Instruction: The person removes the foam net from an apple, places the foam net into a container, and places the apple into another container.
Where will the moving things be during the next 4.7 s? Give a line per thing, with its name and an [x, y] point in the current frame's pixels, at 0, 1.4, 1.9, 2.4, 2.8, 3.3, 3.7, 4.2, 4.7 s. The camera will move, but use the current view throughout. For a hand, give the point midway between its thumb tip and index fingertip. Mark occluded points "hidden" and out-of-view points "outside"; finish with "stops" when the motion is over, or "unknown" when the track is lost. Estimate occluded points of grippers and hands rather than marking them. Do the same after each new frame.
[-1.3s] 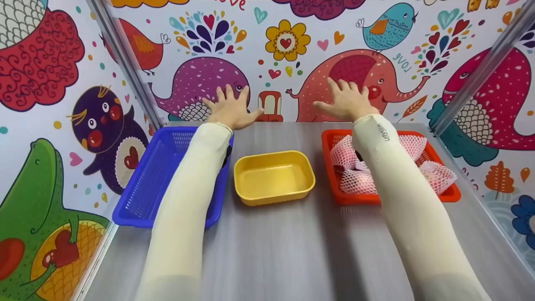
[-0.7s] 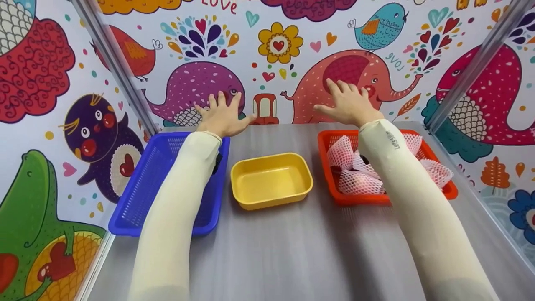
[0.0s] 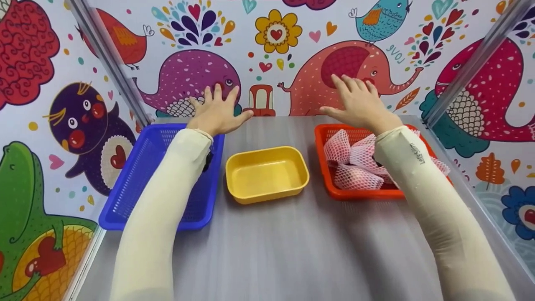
pinkish-red apple: [367, 157] [367, 157] [367, 157] [367, 157] [366, 153] [366, 145] [348, 150] [325, 171] [302, 203]
white foam net: [364, 156] [364, 156] [364, 156] [364, 156] [362, 153] [362, 145] [342, 150] [319, 173] [295, 205]
right hand: [327, 96] [354, 124] [364, 134] [363, 155] [366, 162] [366, 153] [347, 159] [322, 183] [298, 213]

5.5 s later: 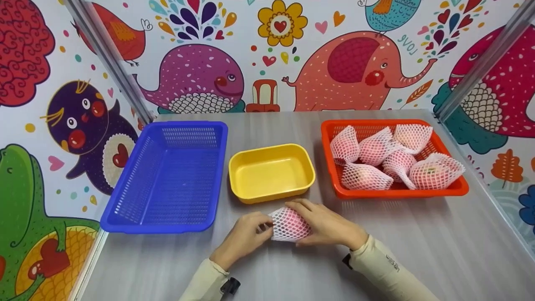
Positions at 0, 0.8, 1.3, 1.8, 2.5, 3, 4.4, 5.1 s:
pinkish-red apple: [295, 224] [291, 224] [294, 225] [285, 224] [279, 226] [270, 227] [268, 236] [269, 237]
white foam net: [290, 224] [288, 225] [291, 227] [286, 226] [285, 228] [306, 223] [287, 177] [286, 175]
left hand: [273, 231] [285, 231] [291, 232] [280, 230] [276, 233] [271, 233] [270, 241] [271, 242]
right hand: [290, 229] [289, 227] [294, 228] [297, 226] [305, 229] [326, 223] [303, 176] [307, 182]

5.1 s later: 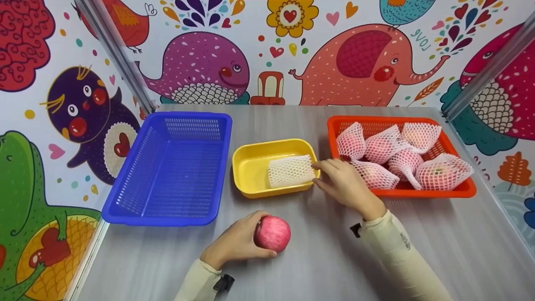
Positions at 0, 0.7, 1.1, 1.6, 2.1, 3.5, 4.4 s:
pinkish-red apple: [273, 233] [271, 227] [247, 193] [204, 126] [210, 130] [210, 144] [210, 144]
left hand: [274, 238] [273, 231] [248, 199] [202, 132] [207, 135] [221, 154] [255, 211]
right hand: [313, 179] [320, 202] [320, 205] [322, 211] [322, 218] [319, 223] [315, 226]

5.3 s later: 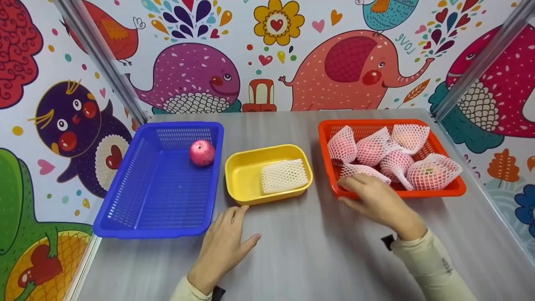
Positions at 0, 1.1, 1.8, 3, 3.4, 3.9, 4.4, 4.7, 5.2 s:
red and yellow apple: [359, 173] [356, 177] [359, 168] [307, 225] [300, 238] [298, 236] [294, 235] [287, 237] [282, 239]
white foam net: [364, 172] [353, 177] [355, 168] [301, 225] [294, 238] [293, 236] [289, 235] [284, 238] [282, 239]
left hand: [253, 225] [260, 232] [260, 233] [259, 238] [260, 246] [264, 246] [276, 239] stops
right hand: [338, 197] [352, 179] [355, 171] [301, 228] [293, 241] [293, 240] [289, 239] [285, 241] [283, 246]

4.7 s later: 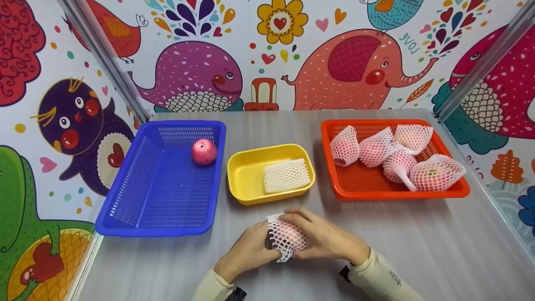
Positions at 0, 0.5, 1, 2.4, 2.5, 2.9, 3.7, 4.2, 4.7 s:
red and yellow apple: [289, 237] [284, 239] [278, 236] [266, 245] [266, 245] [266, 245] [271, 247] [273, 247] [266, 235]
white foam net: [286, 237] [284, 239] [284, 236] [272, 153] [271, 154] [270, 166] [280, 162] stops
left hand: [280, 243] [279, 242] [272, 238] [270, 245] [270, 246] [268, 248] [274, 248] [275, 248] [268, 235]
right hand: [287, 241] [285, 246] [297, 238] [290, 155] [286, 156] [283, 171] [299, 170] [311, 199] [313, 212]

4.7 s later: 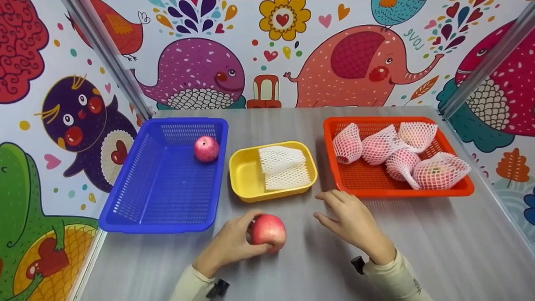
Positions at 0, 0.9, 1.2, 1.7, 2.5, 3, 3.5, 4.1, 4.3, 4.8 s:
red and yellow apple: [267, 232] [192, 139] [180, 138] [182, 145] stops
left hand: [269, 233] [193, 142] [177, 140] [178, 149] [183, 146] [215, 168] [241, 215] [246, 219] [247, 222] [249, 228]
right hand: [315, 210] [316, 218] [318, 221] [317, 223] [314, 226] [309, 230] [307, 232] [318, 221] [340, 195] [372, 146]

